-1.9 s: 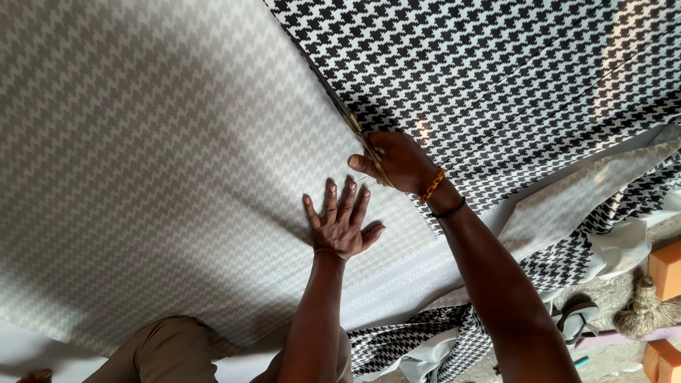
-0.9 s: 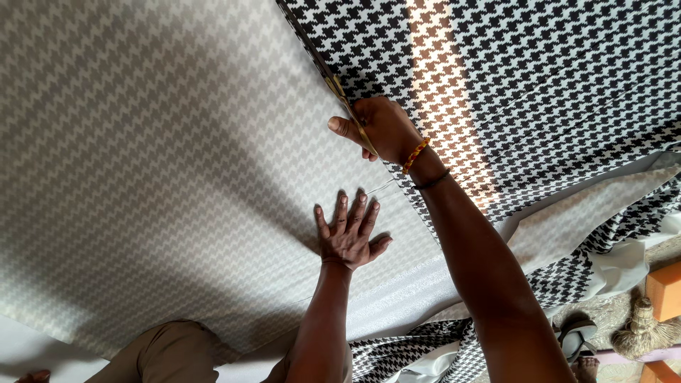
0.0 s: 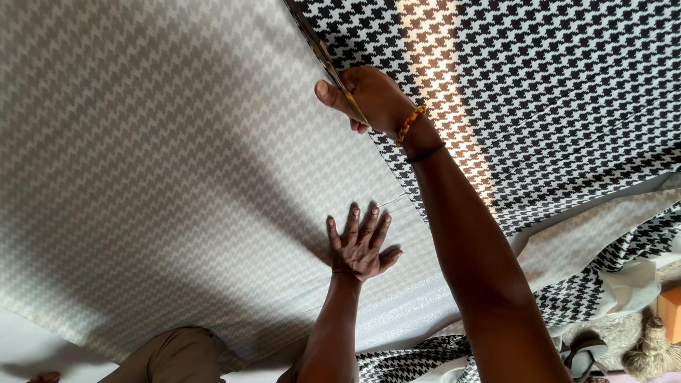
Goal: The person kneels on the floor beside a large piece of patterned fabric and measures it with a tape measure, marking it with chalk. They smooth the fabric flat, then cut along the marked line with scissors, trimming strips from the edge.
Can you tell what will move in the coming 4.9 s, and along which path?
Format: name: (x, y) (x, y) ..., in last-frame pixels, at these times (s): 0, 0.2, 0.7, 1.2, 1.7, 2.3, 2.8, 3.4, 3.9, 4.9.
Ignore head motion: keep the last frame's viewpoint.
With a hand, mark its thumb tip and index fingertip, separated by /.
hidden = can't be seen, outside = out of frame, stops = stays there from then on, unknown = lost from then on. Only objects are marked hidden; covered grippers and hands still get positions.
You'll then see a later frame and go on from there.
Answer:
large brass-handled scissors: (322, 51) (319, 44) (296, 10) (300, 20) (306, 35) (297, 18) outside outside outside outside
left hand: (404, 247)/(390, 209) (403, 246)/(390, 207) (405, 245)/(391, 205) (402, 256)/(390, 209) outside (225, 25)/(164, 15) (230, 30)/(169, 17) (236, 35)/(177, 24) (235, 31)/(177, 22) (235, 31)/(184, 28)
right hand: (319, 91)/(349, 113) (313, 86)/(347, 108) (286, 46)/(329, 82) (291, 62)/(327, 87) (298, 76)/(329, 98) (289, 53)/(311, 71) (274, 27)/(301, 53) outside/(284, 18) outside outside

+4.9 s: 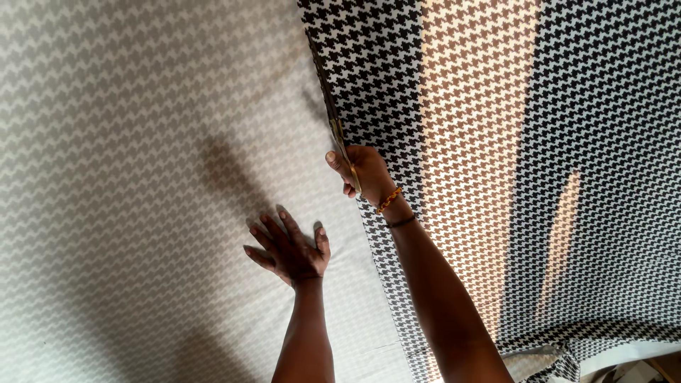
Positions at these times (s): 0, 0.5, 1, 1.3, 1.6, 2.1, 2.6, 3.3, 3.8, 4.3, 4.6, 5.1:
large brass-handled scissors: (336, 128) (338, 123) (333, 105) (345, 137) (334, 114) (327, 92) (321, 73) (310, 38) (308, 26) (304, 18) (304, 18) (307, 26)
right hand: (328, 154)/(342, 176) (337, 154)/(343, 174) (331, 134)/(338, 157) (346, 161)/(354, 183) (334, 142)/(343, 165) (321, 120)/(334, 145) (317, 103)/(329, 132) (305, 67)/(322, 101) (299, 53)/(318, 90) (297, 43)/(314, 80) (295, 51)/(316, 85) (300, 58)/(316, 90)

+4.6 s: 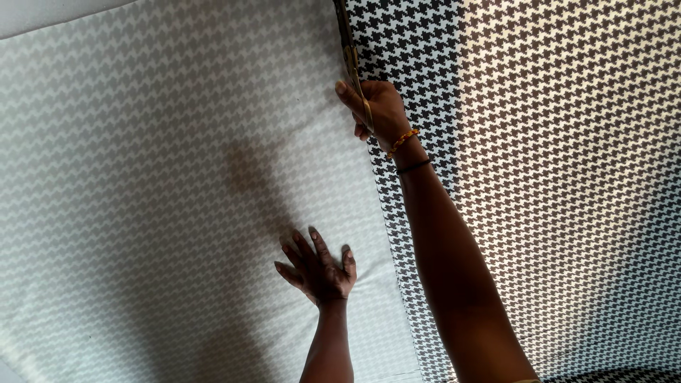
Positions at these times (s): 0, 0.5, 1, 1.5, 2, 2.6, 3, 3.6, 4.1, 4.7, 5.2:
large brass-handled scissors: (351, 55) (353, 62) (352, 57) (349, 50) (338, 14) (338, 4) (371, 62) (403, 230) (405, 239) (404, 251) (398, 254)
left hand: (349, 247)/(312, 227) (348, 247)/(310, 226) (347, 247)/(310, 226) (348, 248)/(311, 228) (348, 248)/(311, 227) (349, 246)/(311, 224) (348, 248)/(311, 226) (345, 247)/(308, 228) (348, 248)/(312, 229) (258, 167)/(245, 118) (249, 129)/(235, 83)
right hand: (341, 85)/(357, 115) (345, 92)/(356, 119) (346, 87)/(359, 117) (343, 77)/(355, 109) (328, 36)/(342, 73) (323, 21)/(340, 56) (354, 101)/(370, 121) (385, 242)/(406, 247) (385, 232)/(414, 241) (386, 236)/(412, 250) (378, 238)/(420, 249)

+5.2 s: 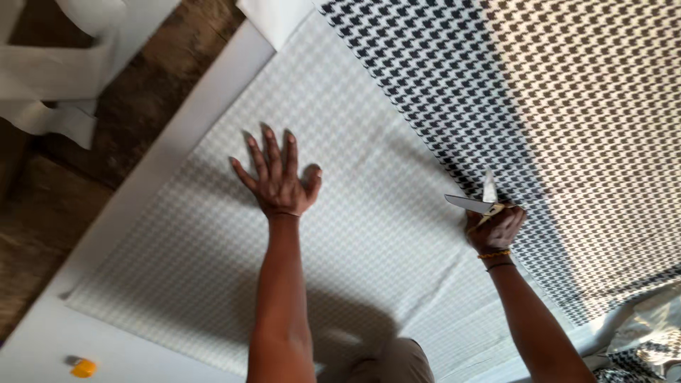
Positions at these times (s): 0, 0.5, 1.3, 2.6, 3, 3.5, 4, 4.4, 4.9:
large brass-handled scissors: (491, 209) (490, 210) (482, 209) (240, 160) (239, 150) (242, 144) (242, 140) (250, 128) (256, 121)
white fabric edge strip: (275, 19) (275, 19) (275, 19) (293, 7) (293, 13) (291, 15) (288, 17) (285, 18) (284, 22)
left hand: (316, 164)/(288, 133) (320, 171)/(291, 136) (321, 171)/(291, 137) (278, 41)/outside (278, 43)/outside (276, 46)/outside (273, 47)/(266, 0) (271, 47)/(266, 0) (266, 48)/(265, 10)
right hand: (465, 200)/(511, 198) (465, 196)/(495, 189) (454, 219)/(482, 210) (210, 180)/(213, 192) (207, 162)/(203, 176) (212, 150)/(209, 159) (210, 145)/(208, 157) (219, 129)/(214, 144) (223, 123)/(219, 140)

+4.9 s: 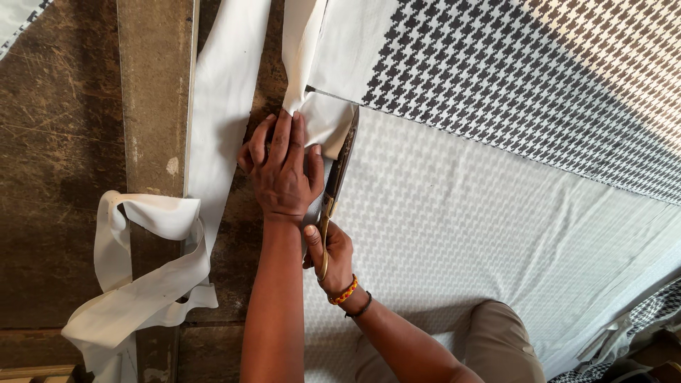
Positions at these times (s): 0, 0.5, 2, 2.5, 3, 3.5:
large brass-handled scissors: (329, 204) (327, 202) (477, 190) (473, 193) (476, 189) (478, 181)
white fabric edge strip: (309, 104) (305, 105) outside outside hidden hidden
left hand: (314, 145)/(297, 114) (311, 145)/(296, 117) outside (384, 270)/(363, 242) (385, 274)/(365, 248) (374, 267)/(352, 244)
right hand: (308, 227)/(306, 237) (304, 224)/(304, 236) (458, 178)/(487, 185) (455, 184)/(483, 190) (459, 185)/(491, 188) (463, 184)/(494, 182)

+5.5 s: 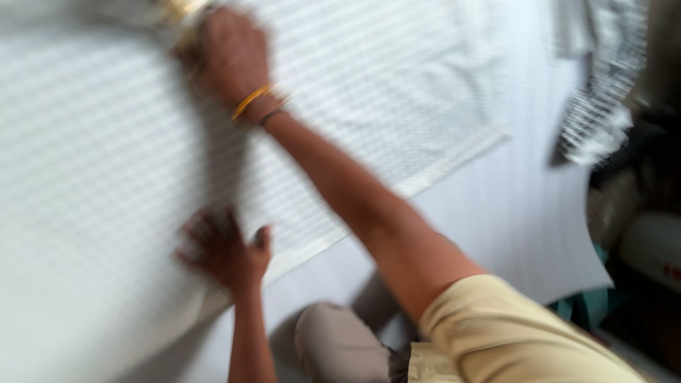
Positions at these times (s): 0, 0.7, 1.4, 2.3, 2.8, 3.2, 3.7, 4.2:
large brass-handled scissors: (181, 11) (490, 128) (511, 156) (530, 156) (532, 151) (514, 146) stops
left hand: (268, 224)/(226, 203) (233, 219)/(184, 196) (446, 157)/(458, 125) (455, 153)/(467, 128) (461, 156)/(474, 130) (467, 155)/(476, 129) (476, 155)/(471, 133) (474, 153)/(479, 129)
right hand: (157, 36)/(197, 7) (469, 137)/(490, 143) (502, 180)/(513, 176) (539, 169)/(555, 154) (545, 161)/(560, 146) (529, 146)/(537, 134) (533, 134)/(536, 125) (532, 137)/(543, 128)

